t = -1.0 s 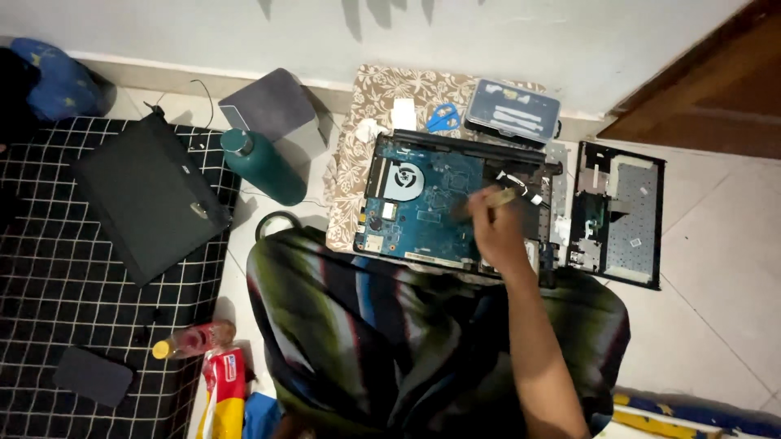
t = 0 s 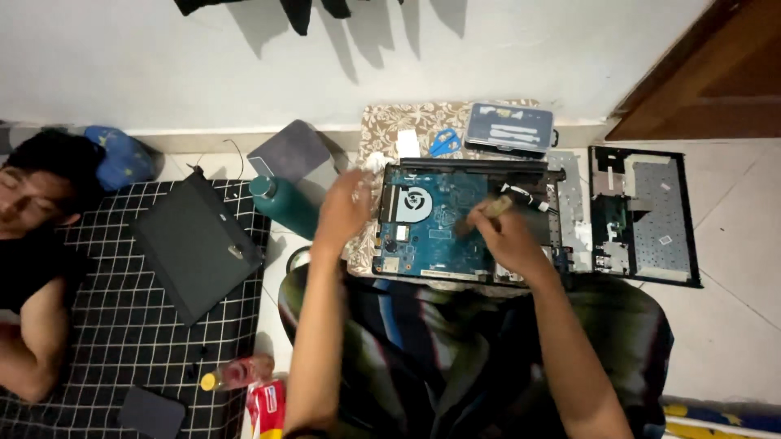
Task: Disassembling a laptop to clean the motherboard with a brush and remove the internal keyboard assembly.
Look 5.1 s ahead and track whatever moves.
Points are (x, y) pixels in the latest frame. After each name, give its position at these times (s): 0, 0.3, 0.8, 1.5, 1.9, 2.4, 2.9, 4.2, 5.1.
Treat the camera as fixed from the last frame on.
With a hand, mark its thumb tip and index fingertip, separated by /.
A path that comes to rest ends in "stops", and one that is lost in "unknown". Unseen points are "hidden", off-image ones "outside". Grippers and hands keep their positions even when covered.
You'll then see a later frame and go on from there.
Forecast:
wooden-handled paint brush: (484, 215) (492, 235) (494, 231) stops
crumpled white tissue: (376, 161) (383, 160) (443, 191) (427, 194) (436, 194) (447, 198) (447, 214) (427, 197) (481, 207)
left hand: (368, 187)/(371, 176) (377, 168)/(373, 150) (435, 194)/(440, 185) (407, 196)/(425, 189) (408, 197)/(427, 191) (423, 197)/(439, 195) (440, 202)/(447, 194) (426, 196)/(422, 184) (478, 209)/(475, 196)
right hand: (478, 203)/(471, 218) (519, 249)/(489, 226) (447, 197)/(436, 179) (434, 196)/(433, 201) (442, 194)/(443, 200) (443, 202)/(451, 212) (444, 240)/(443, 238) (589, 239)/(601, 232) (627, 238)/(627, 247)

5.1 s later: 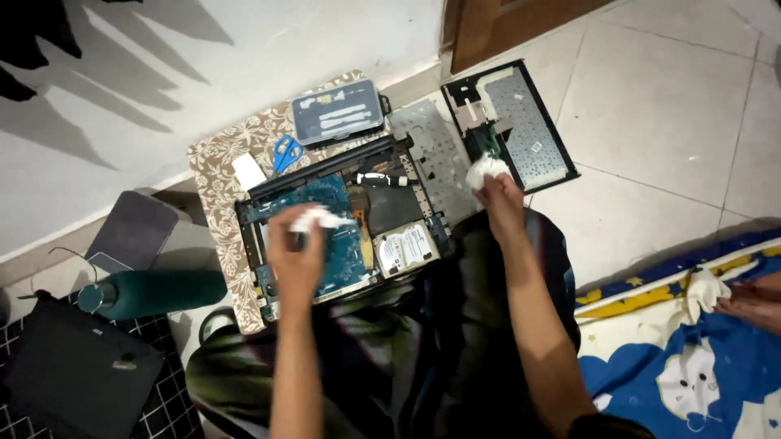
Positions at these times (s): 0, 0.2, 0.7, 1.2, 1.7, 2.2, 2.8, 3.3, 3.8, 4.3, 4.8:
wooden-handled paint brush: (362, 226) (362, 226) (362, 226) (362, 226) (358, 225) (306, 226) (333, 237) (198, 190) (203, 189) (344, 209) (347, 201)
black and silver screwdriver: (381, 179) (381, 179) (381, 179) (381, 179) (381, 179) (384, 182) (351, 236) (216, 186) (223, 193) (212, 205) (212, 205)
crumpled white tissue: (317, 219) (423, 238) (504, 222) (504, 197) stops
crumpled white tissue: (487, 171) (486, 213) (516, 210) (557, 201) (527, 201) stops
left hand: (318, 222)/(305, 212) (427, 244)/(411, 220) (441, 299)/(448, 276) unknown
right hand: (486, 175)/(491, 183) (482, 217)/(484, 209) (501, 224)/(512, 225) (535, 212)/(561, 201) (463, 179)/(464, 181) (405, 190)/(404, 183) (362, 214)/(356, 215) (394, 193)/(390, 191) (380, 195)/(377, 188) (334, 215)/(326, 205) (315, 232)/(332, 248)

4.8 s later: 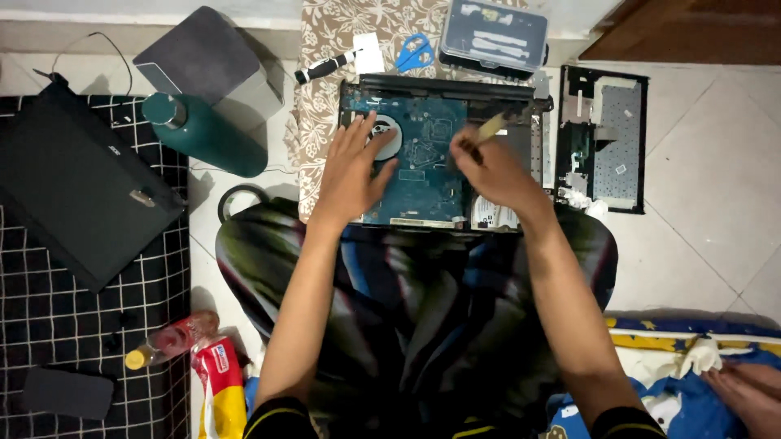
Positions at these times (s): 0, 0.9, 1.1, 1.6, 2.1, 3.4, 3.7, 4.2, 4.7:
wooden-handled paint brush: (483, 133) (646, 167) (565, 184) hidden hidden (651, 208) (555, 224) (513, 236) (532, 244)
perforated silver metal plate: (547, 140) (547, 140) (547, 140) (612, 109) (605, 122) outside outside (398, 309) (439, 257)
left hand: (395, 162)/(396, 133) (397, 164)/(399, 135) (399, 164)/(402, 135) (405, 159)/(403, 134) (409, 159)/(407, 135) (398, 157)/(395, 128) (420, 182)/(438, 141) (393, 233)/(381, 207) (366, 212)/(376, 260)
right hand: (454, 150)/(454, 175) (655, 143)/(623, 154) (575, 170)/(562, 173) (513, 170)/(559, 164) (517, 170)/(569, 161) (686, 184)/(682, 204) (554, 228)/(559, 254) (501, 242)/(476, 240) (575, 269)/(546, 250)

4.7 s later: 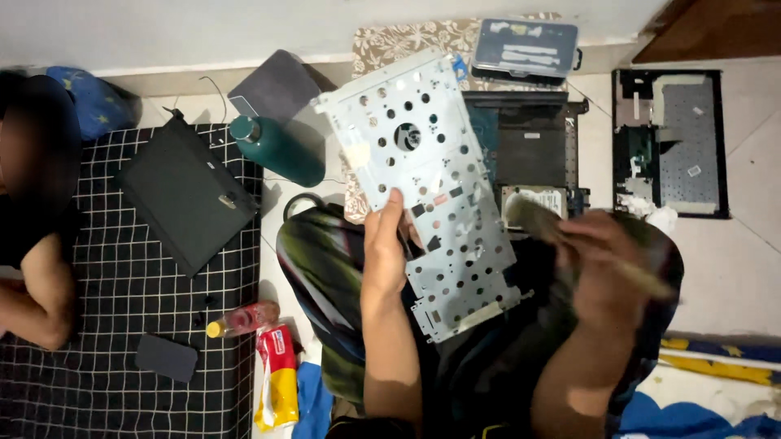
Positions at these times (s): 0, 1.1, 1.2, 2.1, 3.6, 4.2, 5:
wooden-handled paint brush: (580, 244) (516, 280) (514, 284) (537, 275) (573, 264) (541, 291) (599, 231)
perforated silver metal plate: (425, 195) (466, 197) (468, 202) (459, 200) (428, 192) (417, 190) (405, 196)
left hand: (396, 193)/(405, 237) (421, 201)/(439, 237) (426, 201)/(445, 235) (411, 198)/(429, 243) (363, 202)/(413, 242) (353, 205)/(387, 208) (343, 198)/(370, 171)
right hand: (593, 244)/(567, 229) (501, 261)/(479, 264) (498, 256)/(476, 272) (525, 257)/(498, 262) (579, 261)/(548, 249) (520, 273)/(503, 277) (596, 237)/(580, 208)

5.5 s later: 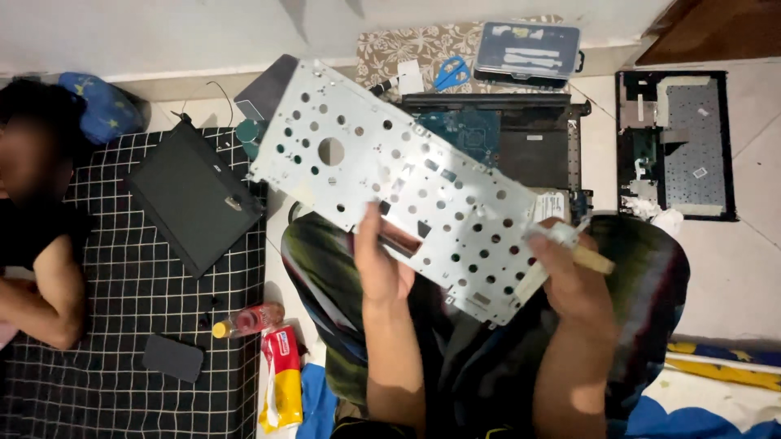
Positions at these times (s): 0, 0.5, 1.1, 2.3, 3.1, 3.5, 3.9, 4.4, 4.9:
wooden-handled paint brush: (580, 252) (577, 251) (562, 256) (543, 270) (529, 244) (594, 217) (594, 214) (698, 247) (661, 178)
perforated silver metal plate: (400, 193) (411, 151) (406, 152) (371, 154) (388, 169) (402, 175) (445, 169) (550, 196) (518, 168)
left hand: (371, 208)/(406, 232) (455, 234)/(451, 210) (437, 214)/(429, 192) (437, 209)/(379, 173) (410, 197)/(393, 170) (401, 197)/(393, 170) (445, 196)/(441, 179) (479, 249)/(479, 203) (362, 170)/(365, 160)
right hand: (534, 240)/(537, 237) (538, 218)/(524, 215) (509, 253)/(525, 228) (490, 268)/(499, 245) (506, 242)/(515, 223) (561, 209)/(569, 193) (556, 216)/(571, 195) (667, 222)/(686, 222) (631, 164)/(644, 160)

